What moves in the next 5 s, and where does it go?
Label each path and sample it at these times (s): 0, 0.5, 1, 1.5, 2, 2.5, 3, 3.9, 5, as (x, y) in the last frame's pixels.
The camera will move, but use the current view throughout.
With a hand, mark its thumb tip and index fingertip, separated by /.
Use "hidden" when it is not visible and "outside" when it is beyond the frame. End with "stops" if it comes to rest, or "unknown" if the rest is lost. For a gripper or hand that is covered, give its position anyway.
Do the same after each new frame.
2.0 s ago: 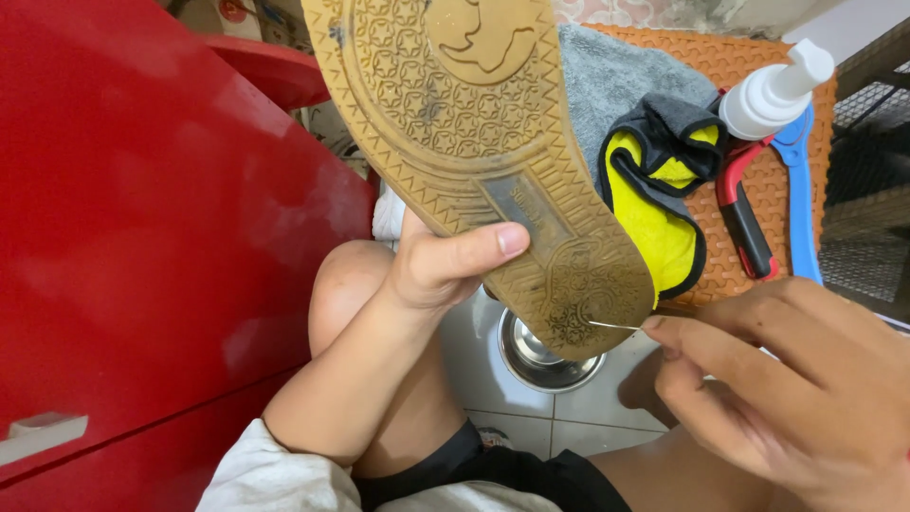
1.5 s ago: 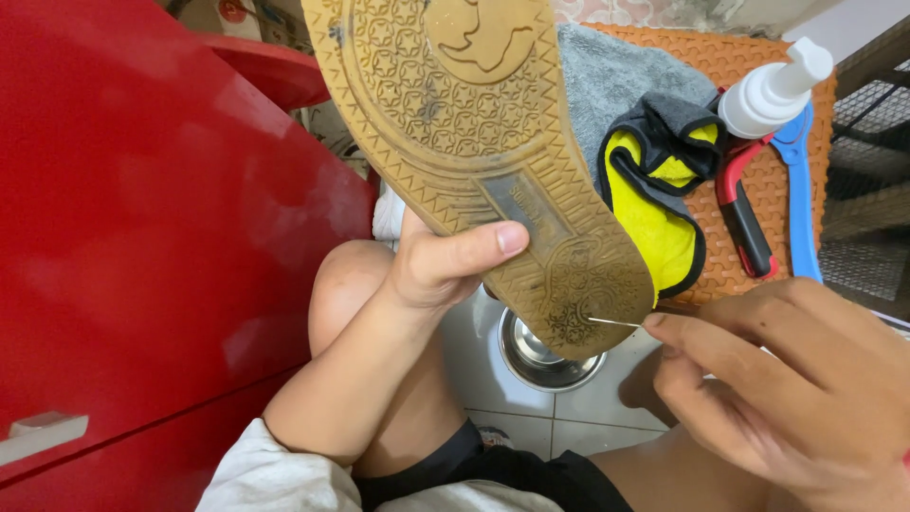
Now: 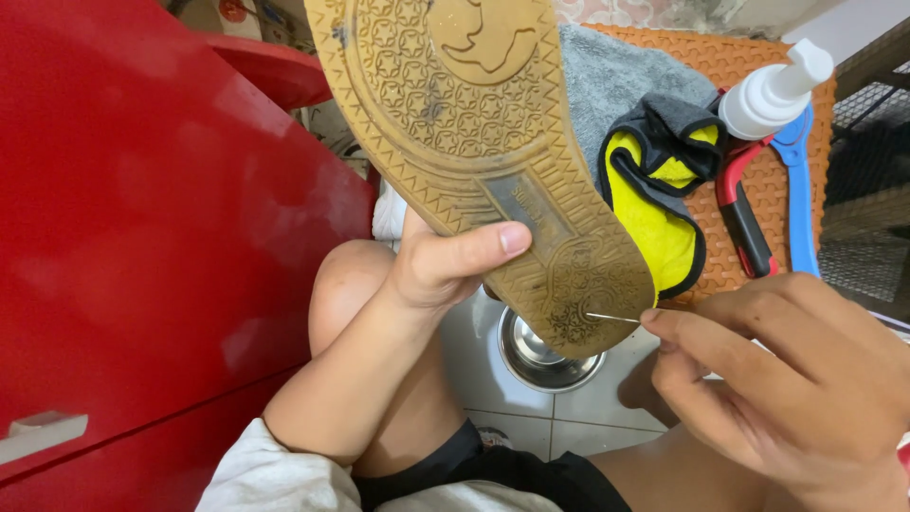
tan shoe with gum rubber sole: (488, 151) (489, 140) (446, 115) (489, 119) (481, 126) (534, 130) (575, 93) (460, 120) (560, 118)
thin metal pick tool: (634, 321) (712, 292) outside outside outside outside outside (662, 99) hidden
left hand: (519, 233)/(517, 140) (522, 221)/(514, 133) (490, 153)/(469, 102) (528, 155)/(506, 103) (516, 168)/(501, 113) (512, 153)/(547, 90) (525, 79)/outside (356, 109)/(595, 29) (495, 201)/(572, 112)
right hand: (678, 317)/(654, 313) (747, 301)/(730, 287) outside outside outside outside outside (713, 114)/(678, 105) (878, 35)/(798, 110)

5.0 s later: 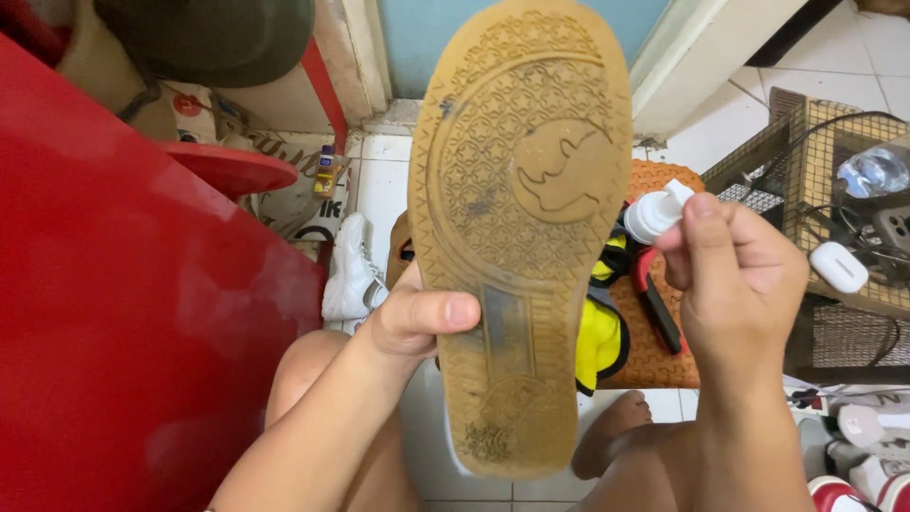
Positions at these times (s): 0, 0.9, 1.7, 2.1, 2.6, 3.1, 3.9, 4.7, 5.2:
tan shoe with gum rubber sole: (512, 249) (401, 180) (411, 188) stops
left hand: (470, 309)/(520, 242) (396, 212)/(391, 139) (412, 226)/(406, 145) stops
right hand: (698, 202)/(664, 241) (578, 349)/(572, 337) (577, 345)/(558, 345) (580, 344)/(564, 345) (576, 348)/(557, 347) (587, 341)/(568, 343) stops

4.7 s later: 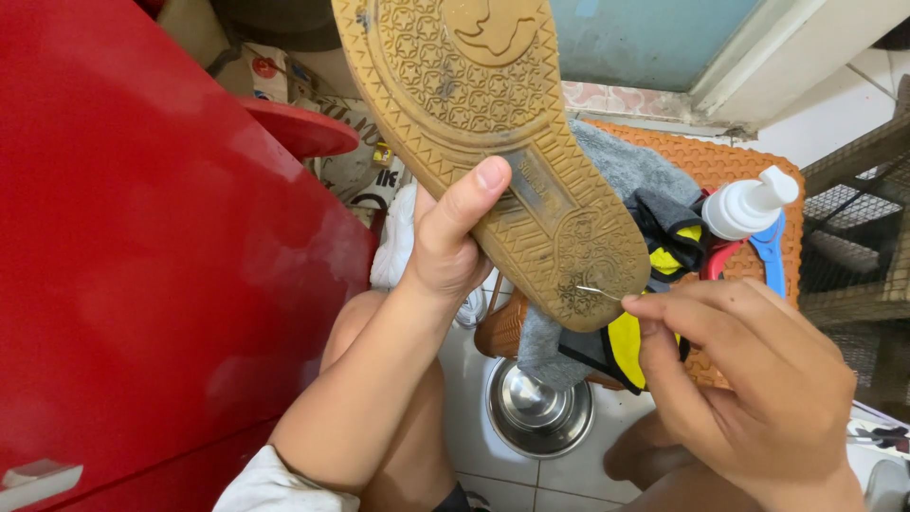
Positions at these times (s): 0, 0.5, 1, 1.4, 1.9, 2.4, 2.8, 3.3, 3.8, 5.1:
tan shoe with gum rubber sole: (498, 135) (497, 136) (497, 133) (512, 140) (526, 190) (528, 199) (536, 204) (551, 200) (560, 207) (507, 131)
thin metal pick tool: (616, 299) (618, 296) (622, 302) (695, 241) (699, 205) (682, 206) (765, 238) (766, 217) (752, 229) (866, 242)
left hand: (495, 166)/(490, 90) (496, 168)/(491, 88) (494, 164)/(487, 84) (477, 152)/(547, 103) (479, 161)/(625, 137) (442, 164)/(510, 151) (449, 191)/(506, 177) (484, 183)/(568, 159) (497, 197)/(570, 173) (491, 145)/(529, 100)
right hand: (656, 309)/(633, 308) (655, 307)/(635, 306) (661, 310)/(641, 312) (730, 253)/(716, 242) (733, 225)/(722, 205) (715, 220)/(703, 206) (707, 227)/(735, 195) (736, 204)/(735, 199) (705, 199)/(698, 204) (819, 203)/(843, 188)

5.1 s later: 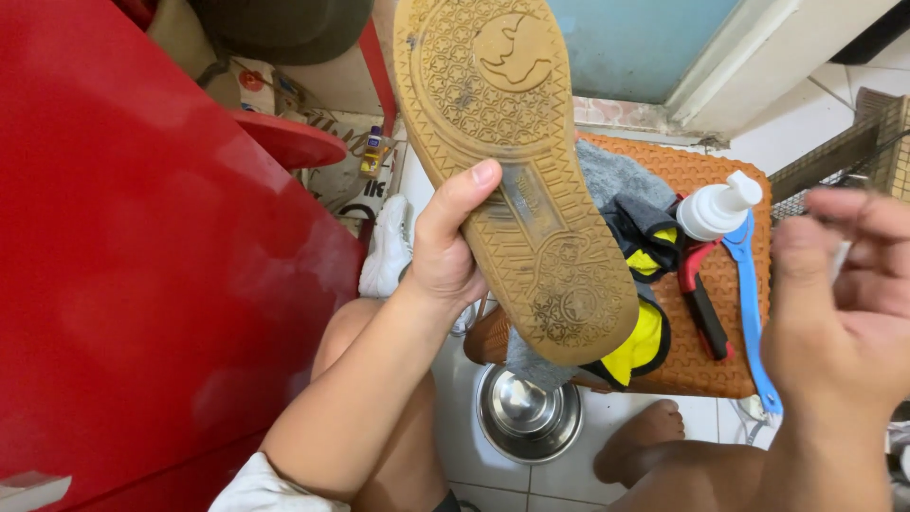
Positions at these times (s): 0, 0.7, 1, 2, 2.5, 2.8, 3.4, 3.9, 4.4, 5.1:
tan shoe with gum rubber sole: (505, 154) (521, 161) (520, 164) (525, 176) stops
thin metal pick tool: (842, 256) (808, 281) (755, 290) (649, 271) (640, 278) (643, 278) (640, 286) (646, 280) (633, 285) (641, 288)
left hand: (489, 168)/(525, 124) (491, 171)/(556, 135) (498, 182)/(539, 141) (529, 211)/(537, 138) (532, 214)/(537, 140) (527, 214)/(533, 136) (531, 215)/(538, 141) (532, 214)/(537, 142) (533, 215)/(540, 141) (532, 218)/(544, 147)
right hand: (798, 219)/(820, 205) (749, 239)/(776, 255) (762, 298)/(776, 267) (678, 282)/(663, 279) (667, 285)/(657, 281) (671, 286)/(659, 284) (669, 290)/(660, 290) (677, 283)/(661, 283) (661, 285)/(651, 290) (672, 288)/(657, 292)

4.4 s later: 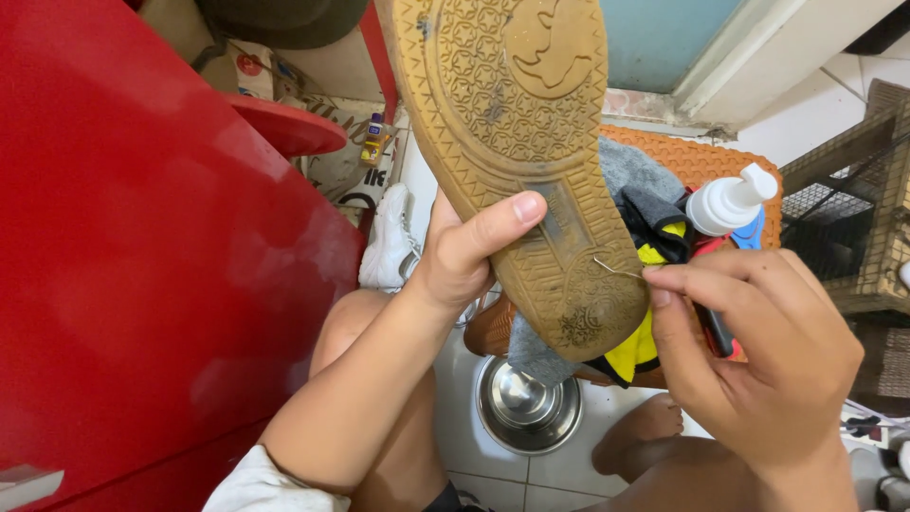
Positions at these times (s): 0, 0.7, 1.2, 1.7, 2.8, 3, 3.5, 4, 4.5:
thin metal pick tool: (636, 274) (643, 278) (644, 275) (632, 272) (646, 271) (643, 274) (652, 270) (604, 299) (606, 298)
right hand: (665, 275)/(654, 280) (675, 277)/(660, 282) (676, 277)/(661, 280) (661, 279)/(650, 275) (674, 275)/(660, 273) (677, 276)/(659, 281) (693, 276)/(669, 276) (636, 306)/(622, 304) (637, 305)/(626, 305)

